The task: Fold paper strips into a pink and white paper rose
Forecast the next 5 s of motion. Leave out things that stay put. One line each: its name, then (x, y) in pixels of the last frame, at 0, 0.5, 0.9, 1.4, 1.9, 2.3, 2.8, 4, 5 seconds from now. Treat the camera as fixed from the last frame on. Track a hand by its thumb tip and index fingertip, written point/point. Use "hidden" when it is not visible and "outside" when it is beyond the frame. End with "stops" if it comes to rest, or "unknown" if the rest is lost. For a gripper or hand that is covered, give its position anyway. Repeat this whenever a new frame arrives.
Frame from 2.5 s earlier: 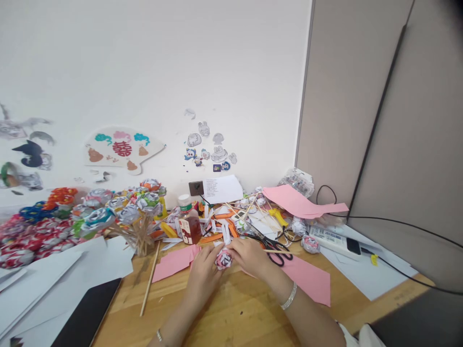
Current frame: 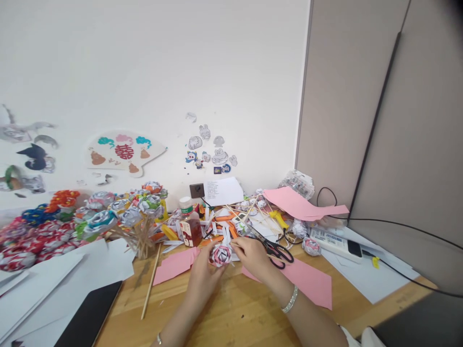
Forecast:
pink and white paper rose: (221, 254) (216, 248) (215, 250) (225, 257) (226, 262) stops
left hand: (223, 260)/(219, 242) (221, 254)/(212, 238) (223, 256)/(213, 238) (224, 265)/(227, 244) (220, 267)/(229, 248) stops
right hand: (234, 244)/(229, 247) (229, 251)/(227, 248) (229, 256)/(225, 252) (234, 245)/(229, 244) (230, 250)/(231, 254) stops

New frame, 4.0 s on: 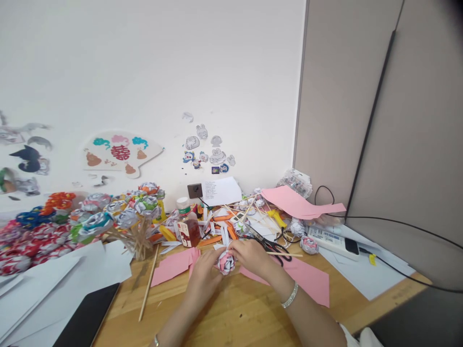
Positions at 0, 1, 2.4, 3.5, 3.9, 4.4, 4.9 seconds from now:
pink and white paper rose: (226, 262) (226, 262) (225, 257) (217, 249) (219, 252) (222, 253) (222, 255)
thin wooden stick: (271, 254) (269, 249) (272, 251) (269, 258) (270, 264) stops
left hand: (221, 269)/(228, 250) (217, 269)/(227, 249) (225, 267)/(223, 242) (219, 257)/(214, 241) (220, 258)/(217, 244) (222, 262)/(220, 245) (222, 263)/(220, 246)
right hand: (229, 251)/(230, 253) (228, 251)/(229, 252) (234, 244)/(229, 240) (235, 242)/(228, 241) (231, 243)/(231, 250) (231, 244)/(231, 251) (230, 247)/(228, 251)

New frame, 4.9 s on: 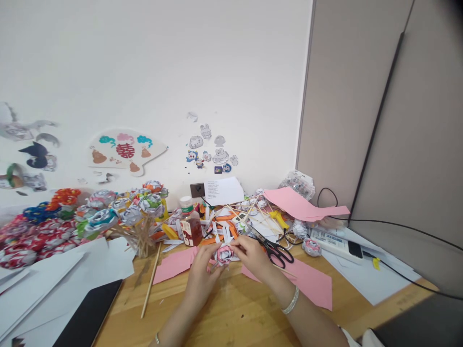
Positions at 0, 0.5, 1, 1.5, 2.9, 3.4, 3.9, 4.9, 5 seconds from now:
pink and white paper rose: (224, 254) (224, 255) (225, 254) (224, 254) (212, 249) (199, 245) (196, 246) (211, 255) (215, 255)
thin wooden stick: (275, 267) (275, 266) (275, 267) (274, 263) (268, 257) (257, 251) (243, 246) (253, 242) (253, 242)
left hand: (223, 262)/(222, 246) (224, 263)/(223, 246) (224, 262)/(223, 245) (224, 262)/(223, 246) (218, 254)/(211, 241) (204, 248)/(198, 237) (205, 248)/(197, 241) (213, 260)/(209, 244) (215, 264)/(214, 247)
right hand: (232, 247)/(230, 251) (233, 247)/(231, 250) (233, 246)/(231, 241) (232, 244)/(232, 250) (236, 244)/(232, 247) (218, 268)/(219, 270) (217, 273)/(221, 275) (230, 252)/(224, 251) (231, 243)/(226, 244)

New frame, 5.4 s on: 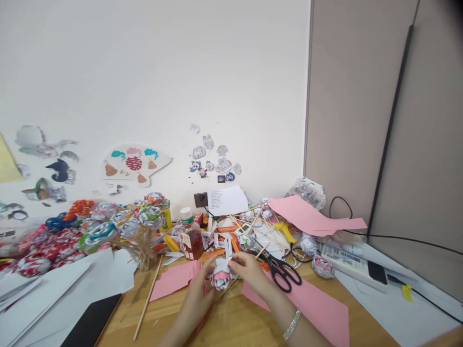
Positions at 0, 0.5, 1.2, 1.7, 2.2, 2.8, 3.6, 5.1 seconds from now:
pink and white paper rose: (221, 277) (225, 280) (227, 297) (233, 315) (231, 313) (230, 309) (227, 281) (223, 284)
left hand: (213, 287)/(217, 257) (218, 290)/(220, 257) (223, 280)/(220, 283) (231, 294)/(225, 297) (229, 296)/(225, 299) (224, 292)/(224, 299) (227, 293)/(230, 264) (224, 292)/(228, 267)
right hand: (228, 263)/(228, 263) (231, 265)/(229, 267) (225, 280)/(227, 282) (226, 298)/(230, 293) (228, 295)/(229, 294) (230, 290)/(229, 294) (233, 268)/(230, 270) (226, 262)/(223, 272)

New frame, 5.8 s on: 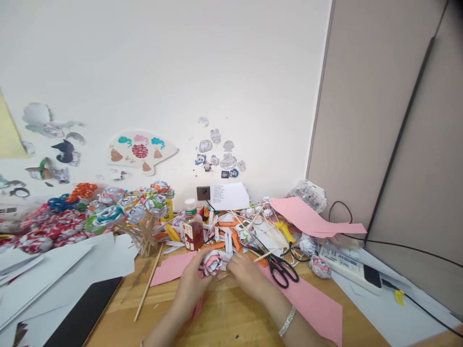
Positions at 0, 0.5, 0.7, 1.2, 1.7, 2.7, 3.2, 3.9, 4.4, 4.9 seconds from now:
pink and white paper rose: (213, 262) (221, 269) (222, 271) (223, 273) (223, 274) (224, 272) (224, 273) (224, 272) (224, 269) (213, 265)
thin wooden stick: (258, 259) (268, 258) (267, 256) (269, 263) (270, 265) (270, 269) (267, 270) (269, 270) (269, 269) (233, 258)
left hand: (215, 269)/(214, 250) (222, 278)/(224, 255) (222, 280)/(227, 257) (224, 284)/(230, 260) (223, 285)/(226, 256) (224, 283)/(227, 256) (223, 281)/(229, 259) (223, 280)/(229, 259) (224, 278)/(227, 257) (220, 269)/(210, 254)
right hand: (229, 270)/(228, 275) (234, 255)/(228, 257) (232, 258)/(228, 261) (231, 259)/(228, 264) unknown

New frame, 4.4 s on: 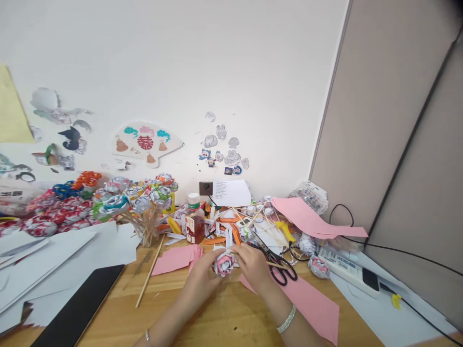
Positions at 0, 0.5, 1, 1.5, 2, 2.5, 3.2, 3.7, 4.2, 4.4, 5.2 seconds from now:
pink and white paper rose: (224, 263) (214, 258) (218, 267) (225, 271) (225, 271) (224, 272) (228, 275) (227, 275) (226, 271) (225, 271) (223, 270)
thin wooden stick: (271, 264) (238, 252) (239, 257) (241, 255) (241, 256) (240, 257) (240, 257) (240, 260) (244, 254) (243, 255) (241, 260)
left hand: (223, 272)/(228, 252) (220, 262)/(210, 247) (226, 271)/(214, 253) (229, 280)/(229, 250) (227, 278)/(230, 253) (228, 278)/(228, 257) (227, 281)/(230, 262) (226, 280)/(229, 266) (229, 279)/(230, 263) (229, 278)/(230, 263) (228, 274)/(227, 260)
right hand: (237, 252)/(229, 251) (239, 249)/(231, 248) (228, 254)/(227, 252) (228, 254)/(227, 251) (229, 256)/(225, 254) (230, 257)/(232, 258) (231, 260)/(232, 260) (232, 260)/(229, 264) (234, 261)/(230, 258) (234, 261)/(231, 259) (234, 261)/(224, 263)

